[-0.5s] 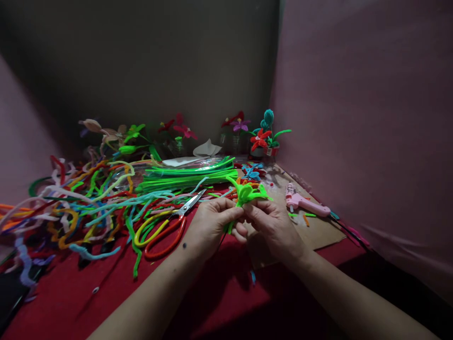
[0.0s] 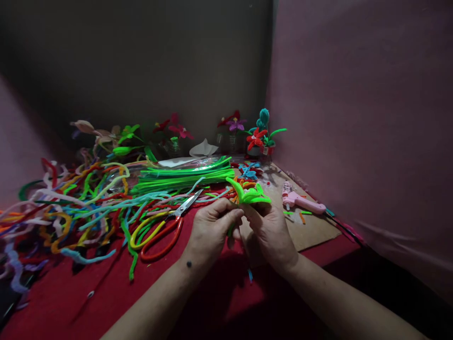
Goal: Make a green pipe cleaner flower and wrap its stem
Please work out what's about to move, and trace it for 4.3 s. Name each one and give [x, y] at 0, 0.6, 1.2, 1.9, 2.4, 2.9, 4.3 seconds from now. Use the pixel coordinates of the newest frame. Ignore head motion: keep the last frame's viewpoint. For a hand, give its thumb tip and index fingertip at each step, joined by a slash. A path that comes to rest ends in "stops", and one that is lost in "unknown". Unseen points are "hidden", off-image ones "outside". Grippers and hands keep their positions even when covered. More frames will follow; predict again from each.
green pipe cleaner flower: [248, 196] [247, 201] [244, 194] [242, 199] [244, 198] [244, 200] [253, 210]
left hand: [244, 210]/[241, 221] [241, 207]/[236, 223] [241, 204]/[239, 212] [236, 213]/[239, 218] [242, 214]/[243, 214] [234, 214]/[237, 221] [246, 215]/[243, 235]
right hand: [242, 203]/[240, 205] [244, 215]/[243, 210] [253, 207]/[243, 211] [249, 218]/[249, 227] [248, 216]/[249, 224] [241, 219]/[237, 214] [256, 215]/[250, 221]

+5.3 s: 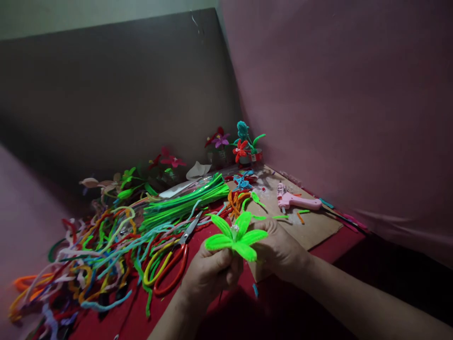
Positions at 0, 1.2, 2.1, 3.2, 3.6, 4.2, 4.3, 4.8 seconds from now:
green pipe cleaner flower: [235, 239] [236, 221] [198, 201] [201, 204] [198, 208] [206, 206] [206, 207] [202, 210]
left hand: [234, 249]/[232, 278] [230, 238]/[232, 244] [203, 219]/[204, 230] [201, 220]/[201, 233] [198, 225]/[202, 234] [208, 224]/[210, 224] [206, 223]/[209, 230] [201, 225]/[203, 231]
right hand: [244, 246]/[242, 251] [234, 237]/[243, 237] [198, 212]/[212, 221] [197, 227]/[196, 221] [200, 222]/[202, 225] [203, 217]/[203, 215] [202, 219]/[202, 217] [203, 224]/[209, 227]

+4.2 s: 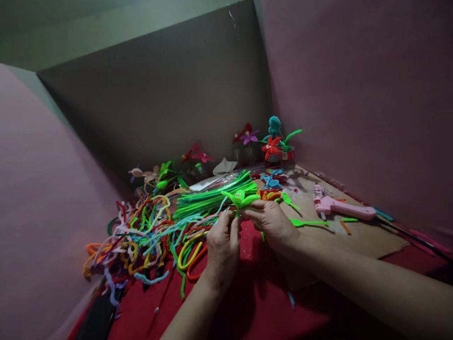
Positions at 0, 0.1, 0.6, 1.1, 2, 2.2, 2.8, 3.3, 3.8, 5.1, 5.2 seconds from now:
green pipe cleaner flower: [240, 200] [240, 201] [238, 204] [243, 203] [235, 207] [233, 212] [241, 211] [241, 205] [245, 199] [250, 203] [250, 203]
left hand: [241, 219]/[243, 219] [239, 218]/[242, 225] [237, 219]/[238, 225] [242, 220]/[243, 229] [236, 224]/[240, 235] [233, 231]/[237, 251] [246, 222]/[247, 233] [242, 224]/[245, 231] [243, 220]/[244, 231] [244, 225]/[248, 231] [245, 225]/[249, 232]
right hand: [239, 211]/[237, 210] [238, 213]/[237, 211] [240, 218]/[244, 222] [242, 215]/[246, 220] [241, 218]/[245, 225] [239, 228]/[243, 229] [248, 220]/[252, 227] [245, 222]/[247, 223] [243, 216]/[241, 217] [247, 220]/[245, 220] [247, 221]/[248, 221]

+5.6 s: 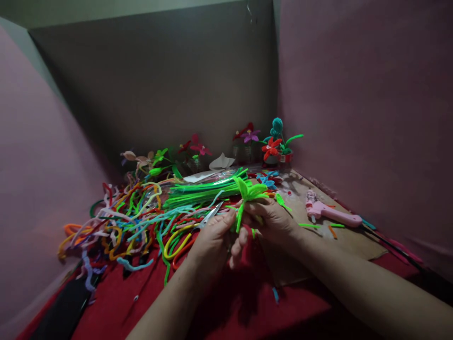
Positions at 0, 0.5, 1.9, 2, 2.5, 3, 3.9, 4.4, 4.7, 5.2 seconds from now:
green pipe cleaner flower: [247, 194] [247, 192] [243, 198] [244, 199] [246, 200] [251, 203] [247, 202] [244, 200] [239, 196] [239, 195]
left hand: [236, 211]/[245, 231] [243, 216]/[243, 218] [236, 219]/[238, 230] [238, 218]/[237, 231] [237, 221]/[241, 228] [233, 219]/[240, 220] [242, 222]/[243, 234] [241, 216]/[240, 229] [236, 212]/[233, 229] [237, 211]/[233, 229]
right hand: [246, 208]/[251, 212] [247, 205]/[248, 206] [239, 218]/[235, 211] [239, 214]/[240, 216] [240, 214]/[246, 217] [244, 212]/[244, 215] [244, 223]/[247, 224] [240, 213]/[241, 212] [238, 216]/[233, 209] [235, 220]/[243, 216]

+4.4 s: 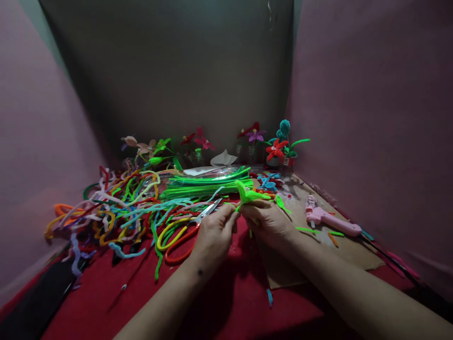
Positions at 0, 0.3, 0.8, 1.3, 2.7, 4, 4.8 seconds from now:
left hand: [242, 213]/[240, 226] [237, 208]/[232, 225] [238, 207]/[232, 225] [239, 208]/[232, 222] [239, 214]/[240, 222] [240, 211]/[236, 226] [238, 207]/[234, 219]

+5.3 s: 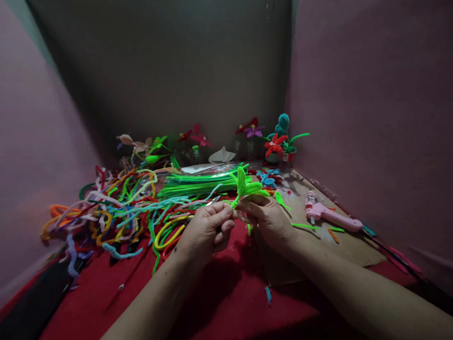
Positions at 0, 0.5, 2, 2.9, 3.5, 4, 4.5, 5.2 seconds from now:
left hand: [235, 207]/[235, 216] [238, 214]/[238, 221] [235, 210]/[237, 219] [238, 206]/[234, 217] [234, 208]/[235, 217] [236, 212]/[237, 220] [239, 214]/[237, 226] [233, 209]/[236, 217]
right hand: [240, 202]/[243, 211] [239, 207]/[239, 210] [239, 206]/[240, 209] [240, 202]/[239, 208] [241, 205]/[240, 212] [239, 209]/[237, 205] [239, 205]/[239, 208] [239, 204]/[232, 199]

